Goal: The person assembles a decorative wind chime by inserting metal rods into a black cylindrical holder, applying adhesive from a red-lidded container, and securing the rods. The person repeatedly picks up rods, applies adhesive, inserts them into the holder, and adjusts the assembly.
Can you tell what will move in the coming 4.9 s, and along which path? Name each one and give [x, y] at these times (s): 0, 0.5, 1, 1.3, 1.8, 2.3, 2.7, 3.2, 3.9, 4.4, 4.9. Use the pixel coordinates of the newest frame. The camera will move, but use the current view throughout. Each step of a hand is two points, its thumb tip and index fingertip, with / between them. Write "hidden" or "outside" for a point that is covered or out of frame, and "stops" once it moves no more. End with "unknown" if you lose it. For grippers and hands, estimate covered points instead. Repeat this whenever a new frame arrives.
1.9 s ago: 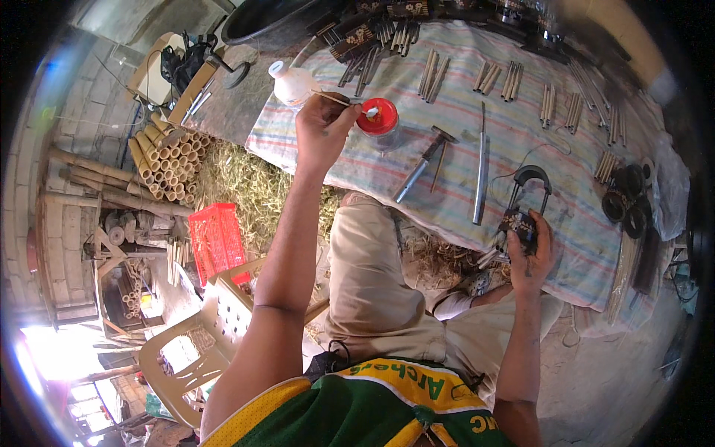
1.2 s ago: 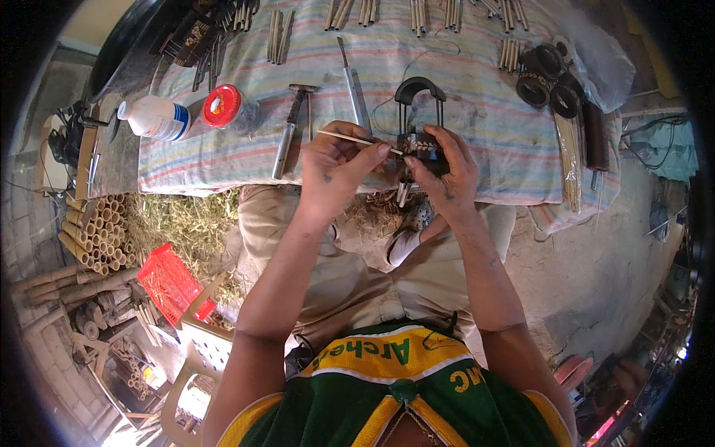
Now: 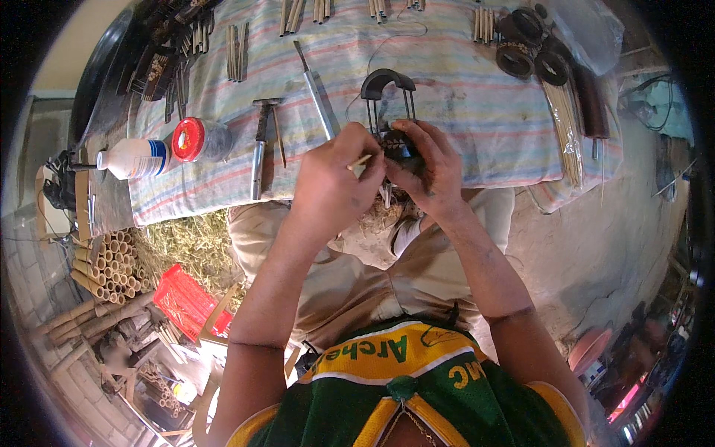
thin wooden stick: [360, 162] [317, 128] [285, 104] stops
small metal-handled hammer: [260, 145] [260, 145] [258, 113] [252, 136] [361, 184] [351, 193] [366, 180] [241, 161] stops
thin black string: [393, 36] [393, 36] [393, 36] [393, 36] [393, 36] [393, 36] [393, 36] [393, 36] [335, 182] [308, 174] hidden
left hand: [379, 155]/[371, 147] [392, 167]/[383, 158] [279, 134]/[268, 122] [270, 158]/[257, 150] [363, 214]/[353, 202] [363, 214]/[351, 198] [360, 202]/[350, 195] [300, 156]/[288, 137] [282, 225]/[286, 226] [159, 274]/[162, 279] [162, 288]/[173, 281]
right hand: [387, 167]/[400, 124] [389, 159]/[403, 119] [401, 146]/[412, 114] [398, 150]/[409, 118] [389, 159]/[404, 121] [391, 158]/[405, 121] [391, 160]/[404, 122] [386, 166]/[401, 116] [395, 151]/[425, 88] [392, 165]/[406, 108] unknown

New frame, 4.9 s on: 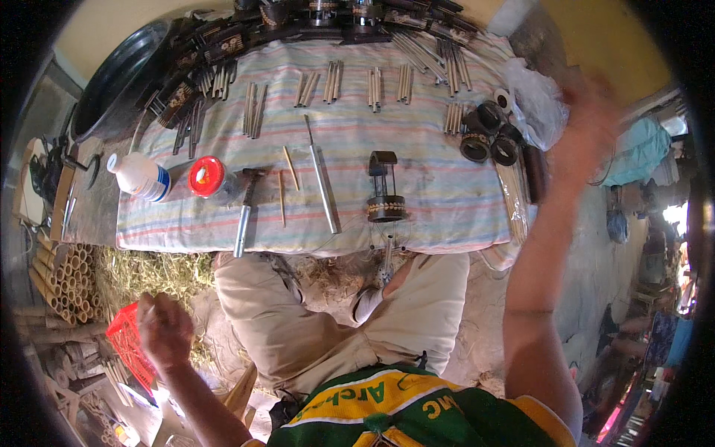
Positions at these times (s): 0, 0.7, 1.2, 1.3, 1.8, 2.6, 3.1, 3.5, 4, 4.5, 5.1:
silver metal tube: hidden hidden [464, 181] [446, 228] [380, 259] [370, 255] [348, 254] [346, 256] [346, 256] [346, 256] [333, 257]
thin black string: hidden hidden hidden hidden hidden hidden [309, 247] [328, 244] [331, 244] [324, 252] [345, 253]
left hand: [148, 311]/[159, 307] [245, 297]/[244, 288] [375, 260]/[364, 255] [378, 264]/[371, 261] [372, 283]/[367, 281] [259, 250]/[258, 248] [297, 255]/[298, 253] [316, 258]/[315, 256] [323, 260]/[324, 257] [324, 271]/[323, 268] [334, 259]/[326, 239]
right hand: [521, 75]/[530, 62] [384, 90]/[387, 93] [457, 202]/[447, 196] [440, 245]/[434, 237] [383, 279]/[378, 275] [372, 277]/[367, 270] [352, 276]/[348, 271] [350, 275]/[345, 273] [349, 277]/[343, 271] [350, 275]/[343, 272] [346, 287]/[344, 272]

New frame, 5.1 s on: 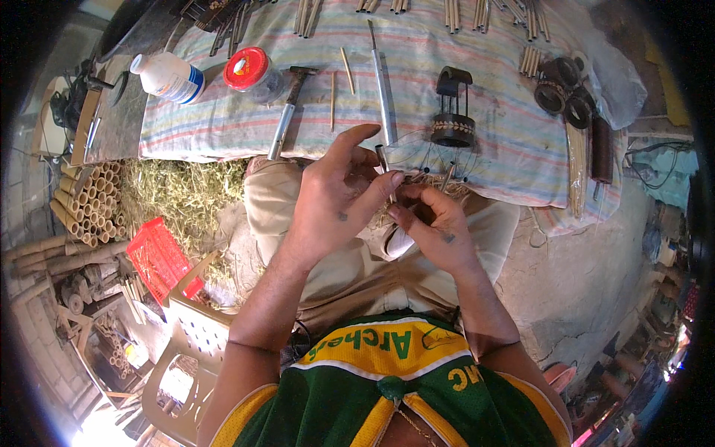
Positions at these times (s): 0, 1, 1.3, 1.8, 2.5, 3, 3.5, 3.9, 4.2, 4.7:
black bamboo wind chime: [452, 125] [452, 101] [452, 125] [452, 125] [466, 125] [450, 71] stops
silver metal tube: [385, 172] [403, 126] [409, 111] stops
silver metal tube: hidden hidden hidden hidden hidden hidden hidden [492, 17] [513, 74] [513, 118]
thin black string: [400, 170] [344, 143] [330, 137] [408, 138] hidden hidden [490, 109] [495, 105] [500, 100] [510, 93]
left hand: [388, 173]/[381, 149] [181, 205]/[173, 195] [274, 199]/[270, 181] [376, 140]/[373, 130] [446, 137]/[461, 116] [496, 173]/[498, 162] [484, 114]/[479, 120] [489, 96]/[487, 103] [480, 77]/[478, 82] [505, 89]/[496, 91]
right hand: [392, 211]/[392, 194] [415, 137]/[435, 124] [477, 146]/[489, 135] [471, 162]/[475, 155] [469, 167]/[469, 157] [528, 162]/[525, 161] [475, 16]/[484, 23] [488, 23]/[493, 32] [522, 77]/[512, 65] [515, 119]/[510, 110]

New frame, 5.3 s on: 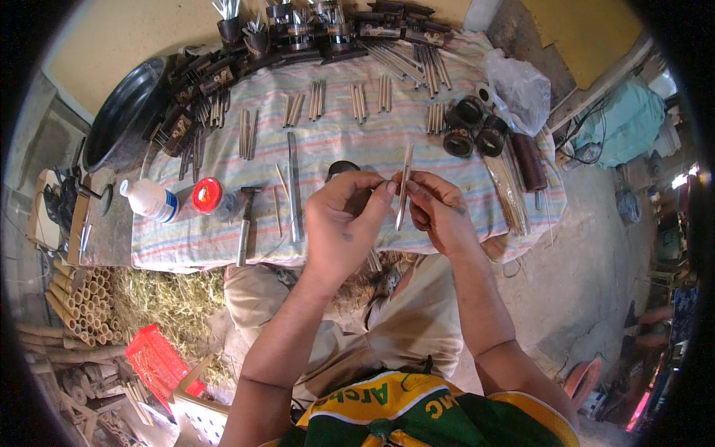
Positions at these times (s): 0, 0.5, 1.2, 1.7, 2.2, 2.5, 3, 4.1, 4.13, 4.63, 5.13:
black bamboo wind chime: [343, 170] [343, 170] [343, 170] [343, 170] [343, 170] [343, 170] [343, 170] [343, 170] [343, 170] [362, 214] [418, 87]
silver metal tube: [403, 188] [400, 192] [396, 194] [377, 210] [377, 215] [375, 216] [335, 216] hidden hidden hidden hidden
thin black string: [393, 177] [394, 180] [380, 183] [371, 185] [376, 191] [392, 162] [347, 170] [368, 185] [369, 184] [374, 187] [385, 193]
left hand: [390, 186]/[385, 186] [389, 188]/[382, 186] [398, 193]/[388, 175] [375, 168]/[371, 163] [309, 195]/[305, 181] [308, 212]/[304, 206] [341, 179]/[337, 176] [353, 207]/[350, 203] [354, 207]/[350, 203] [340, 245]/[335, 243] [343, 248]/[339, 243]
right hand: [408, 184]/[396, 178] [403, 190]/[392, 183] [400, 201]/[392, 190] [390, 213]/[388, 194] [386, 189]/[380, 188] [395, 170]/[387, 174] [351, 182]/[343, 186] [378, 186]/[378, 181] [380, 186]/[380, 181] [368, 209]/[367, 199] [416, 100]/[417, 80]

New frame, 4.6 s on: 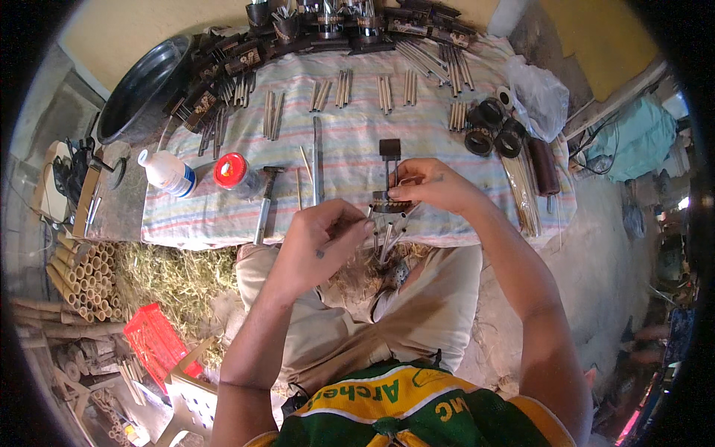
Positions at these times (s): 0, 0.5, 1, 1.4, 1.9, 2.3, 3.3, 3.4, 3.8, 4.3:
black bamboo wind chime: [390, 198] [516, 64] outside hidden hidden outside hidden hidden hidden hidden
thin black string: [404, 172] [424, 173] [429, 72] hidden hidden hidden hidden hidden hidden hidden
left hand: [366, 227]/[359, 226] [380, 223]/[376, 218] [384, 141]/[381, 132] outside unknown
right hand: [391, 196]/[390, 187] [454, 92]/[456, 75] outside unknown

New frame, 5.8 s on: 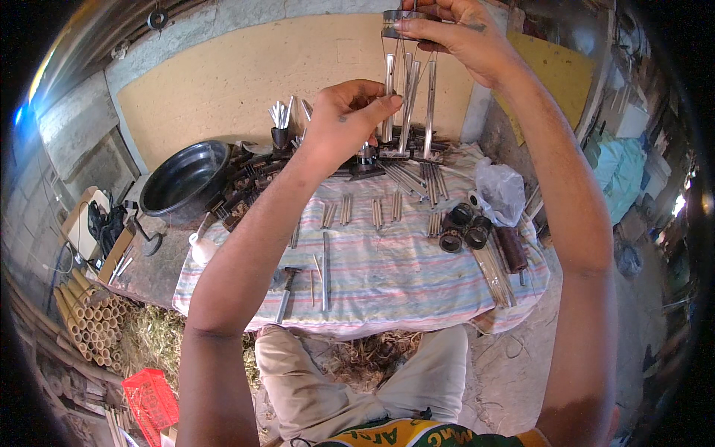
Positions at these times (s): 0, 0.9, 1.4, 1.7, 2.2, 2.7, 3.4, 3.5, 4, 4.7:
black bamboo wind chime: [409, 29] [414, 32] [415, 31] [413, 30] [420, 60] [400, 176] [396, 204] [396, 204] [397, 206] [398, 236]
left hand: [397, 99]/[390, 100] [382, 111]/[381, 114] [375, 120]/[374, 121] [374, 124]/[371, 124] [370, 101]/[364, 102] [406, 174]/[393, 175] [403, 190]/[386, 189] [403, 190]/[386, 189] [402, 193]/[386, 191] [402, 227]/[390, 224]
right hand: [400, 28]/[404, 12] [401, 26]/[404, 13] [401, 25]/[403, 13] [400, 22]/[406, 11] [404, 54]/[407, 36] [400, 186]/[403, 153] [403, 203]/[402, 184] [402, 212]/[405, 187] [393, 216]/[403, 187] [393, 251]/[402, 221]

